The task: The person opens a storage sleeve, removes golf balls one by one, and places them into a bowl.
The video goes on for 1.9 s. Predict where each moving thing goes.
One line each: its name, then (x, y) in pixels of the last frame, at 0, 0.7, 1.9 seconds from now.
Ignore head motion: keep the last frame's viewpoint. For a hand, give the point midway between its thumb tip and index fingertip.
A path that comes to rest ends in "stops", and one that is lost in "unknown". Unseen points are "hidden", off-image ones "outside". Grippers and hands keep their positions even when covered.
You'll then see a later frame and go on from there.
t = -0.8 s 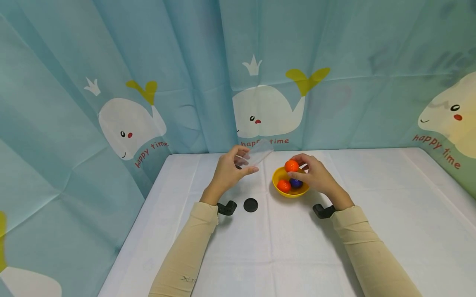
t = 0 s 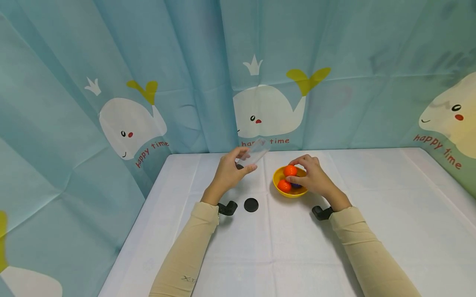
clear plastic storage sleeve: (253, 154) (247, 162) (244, 170)
left hand: (253, 158) (252, 164) (247, 171)
right hand: (288, 173) (289, 172) (305, 161)

